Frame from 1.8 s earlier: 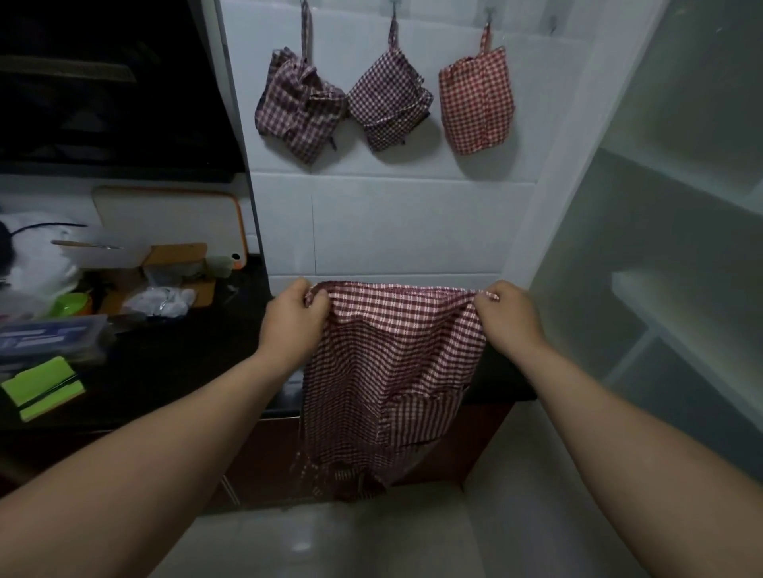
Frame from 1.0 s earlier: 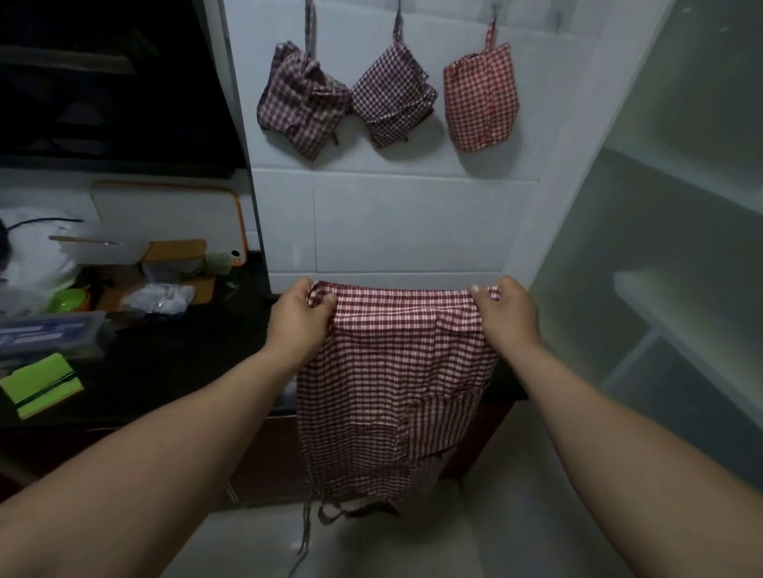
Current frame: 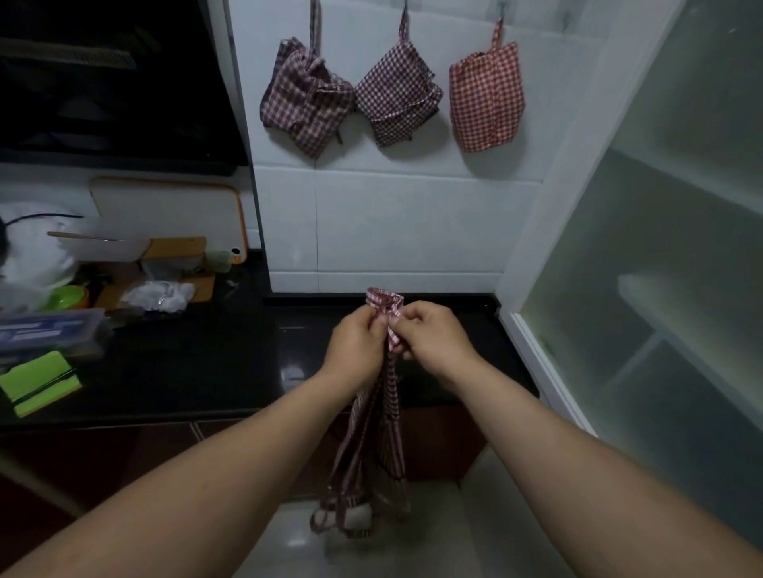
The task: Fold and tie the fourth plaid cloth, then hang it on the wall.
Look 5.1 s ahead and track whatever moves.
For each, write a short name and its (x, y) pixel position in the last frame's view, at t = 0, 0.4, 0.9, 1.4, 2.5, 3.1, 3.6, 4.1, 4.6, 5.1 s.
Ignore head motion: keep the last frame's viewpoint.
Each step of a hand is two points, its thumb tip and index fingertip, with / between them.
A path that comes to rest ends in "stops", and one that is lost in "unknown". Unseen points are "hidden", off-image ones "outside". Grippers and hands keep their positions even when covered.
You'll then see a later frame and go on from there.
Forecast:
red and white plaid apron: (379, 405) (383, 418) (376, 424) (370, 437) (373, 393) (393, 351) (401, 348) (363, 332) (368, 336) (368, 336)
left hand: (383, 316)/(390, 329) (387, 328)/(404, 332) (375, 341)/(396, 342) (326, 389)/(315, 386) (368, 310)/(373, 307) (358, 373)/(365, 361) (349, 397)/(358, 400) (326, 290)/(297, 296) (402, 345)/(396, 327) (324, 350)/(316, 335)
right hand: (391, 319)/(392, 326) (396, 326)/(397, 325) (395, 348)/(396, 341) (388, 367)/(382, 369) (408, 315)/(416, 321) (424, 235)/(426, 245) (458, 225)/(452, 233) (473, 301)/(474, 313) (420, 335)/(421, 320) (424, 331)/(429, 320)

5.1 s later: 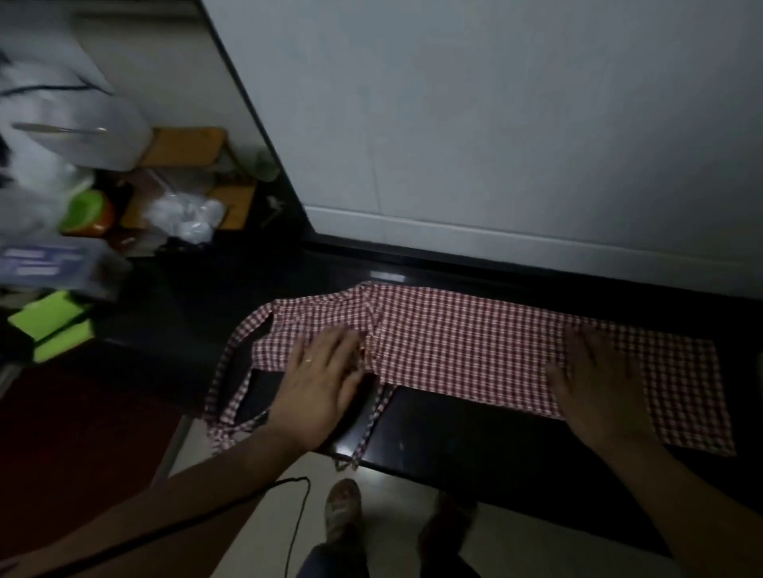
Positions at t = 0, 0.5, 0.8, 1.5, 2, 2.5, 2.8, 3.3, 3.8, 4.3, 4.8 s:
red and white plaid apron: (459, 348) (459, 348) (424, 351) (392, 345) (401, 336) (398, 343) (394, 339) (427, 348) (438, 351) (501, 361) (497, 361)
left hand: (356, 373)/(353, 335) (274, 356)/(288, 316) (251, 415)/(259, 383) (203, 331)/(193, 301) (194, 335)/(198, 333) (202, 290)/(181, 296) (217, 280)/(209, 289) (282, 294)/(290, 307) (282, 305)/(285, 308) (409, 332)/(424, 334) (386, 353)/(400, 317)
right hand: (554, 363)/(573, 333) (445, 373)/(455, 337) (357, 416)/(363, 400) (289, 319)/(299, 330) (295, 308)/(317, 316) (262, 341)/(273, 307) (266, 341)/(279, 306) (307, 329)/(317, 302) (315, 333)/(324, 317) (409, 299)/(400, 305) (404, 316)/(414, 286)

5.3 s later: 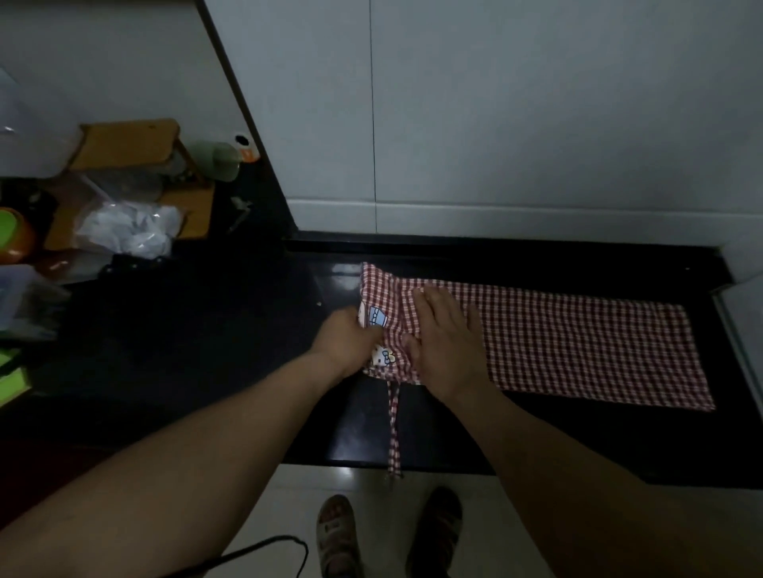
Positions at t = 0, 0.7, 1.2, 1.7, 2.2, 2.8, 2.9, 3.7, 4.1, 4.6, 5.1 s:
red and white plaid apron: (519, 341) (523, 334) (533, 338) (535, 337) (524, 333) (536, 341) (537, 343) (543, 340) (538, 340) stops
left hand: (378, 328)/(377, 328) (412, 299)/(414, 274) (446, 307)/(456, 326) (476, 326)/(457, 330) (473, 320)/(470, 321) (479, 315)/(463, 327) (488, 321)/(463, 330) (494, 338)/(488, 296) (507, 347)/(507, 302) (485, 341)/(457, 287) (506, 300)/(501, 326)
right hand: (411, 335)/(421, 298) (475, 336)/(464, 333) (497, 342)/(475, 334) (501, 324)/(497, 329) (478, 316)/(473, 331) (516, 328)/(495, 333) (518, 327)/(496, 330) (519, 310)/(513, 320) (525, 318)/(532, 320) (510, 341)/(521, 303) (498, 334)/(482, 338)

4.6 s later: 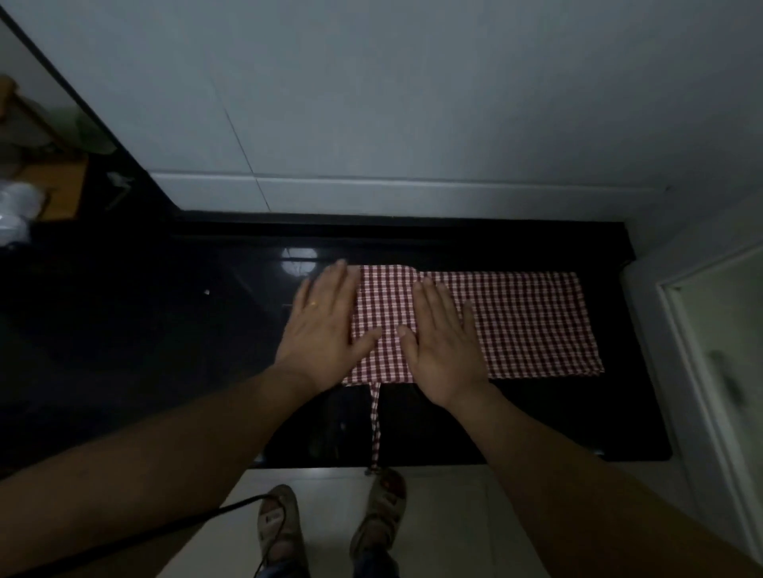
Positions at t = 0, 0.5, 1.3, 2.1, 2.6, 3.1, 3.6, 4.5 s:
red and white plaid apron: (435, 324) (426, 330) (434, 316) (418, 313) (452, 308) (468, 314) (474, 320) (463, 324)
left hand: (379, 327)/(351, 269) (381, 283)/(380, 310) (399, 321)/(388, 281) (384, 324)/(378, 328) (441, 318)/(444, 315) (448, 295)/(429, 277) (476, 305)/(466, 249) (481, 320)/(476, 274)
right hand: (407, 325)/(422, 285) (388, 319)/(374, 324) (448, 293)/(434, 287) (428, 312)/(443, 304) (482, 278)/(432, 297) (476, 290)/(458, 308) (481, 311)/(511, 310) (485, 319)/(491, 279)

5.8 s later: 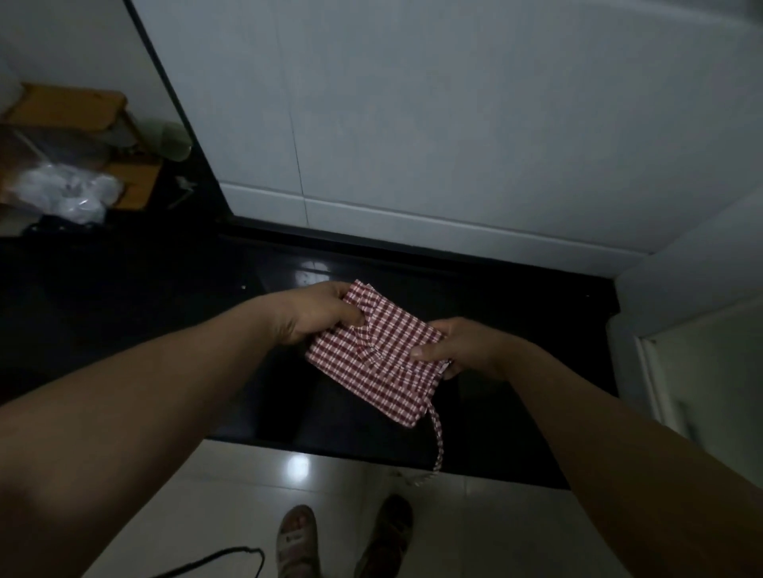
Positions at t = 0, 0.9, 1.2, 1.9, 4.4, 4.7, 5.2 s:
red and white plaid apron: (379, 354) (369, 352) (371, 352) (374, 358) (392, 350) (390, 357) (400, 361)
left hand: (360, 326)/(370, 313) (434, 402)/(408, 413) (410, 400)/(409, 404) (346, 350)/(324, 339) (379, 329)/(378, 350) (379, 317)/(380, 340) (387, 354)/(376, 354)
right hand: (407, 352)/(406, 341) (429, 410)/(418, 406) (428, 407)/(421, 402) (408, 358)/(428, 368) (414, 276)/(407, 272) (402, 334)/(404, 346) (447, 264)/(424, 283)

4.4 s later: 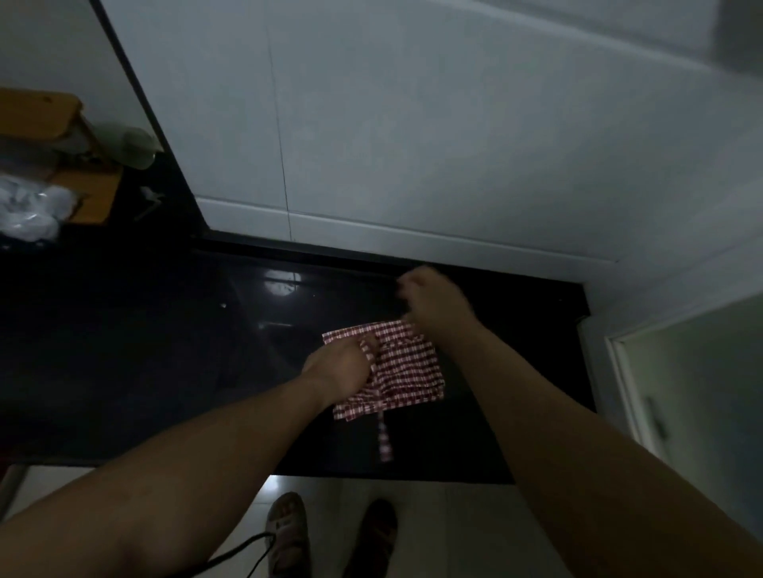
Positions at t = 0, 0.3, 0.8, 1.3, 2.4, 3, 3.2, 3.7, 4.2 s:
red and white plaid apron: (385, 367) (383, 373) (392, 377) (390, 378) (385, 382) (384, 384) (385, 383) (387, 386) (386, 391)
left hand: (370, 345)/(368, 365) (370, 333)/(370, 356) (378, 369)/(367, 370) (379, 371)/(368, 365) (365, 352)/(354, 356) (364, 374)/(356, 373) (369, 361)/(355, 356) (352, 352)/(362, 358) (363, 334)/(368, 332)
right hand: (404, 292)/(396, 287) (393, 350)/(396, 361) (437, 280)/(414, 298) (373, 328)/(366, 309) (370, 352)/(368, 364) (373, 355)/(365, 352) (374, 355)/(368, 352) (372, 359)/(364, 354) (377, 351)/(367, 360)

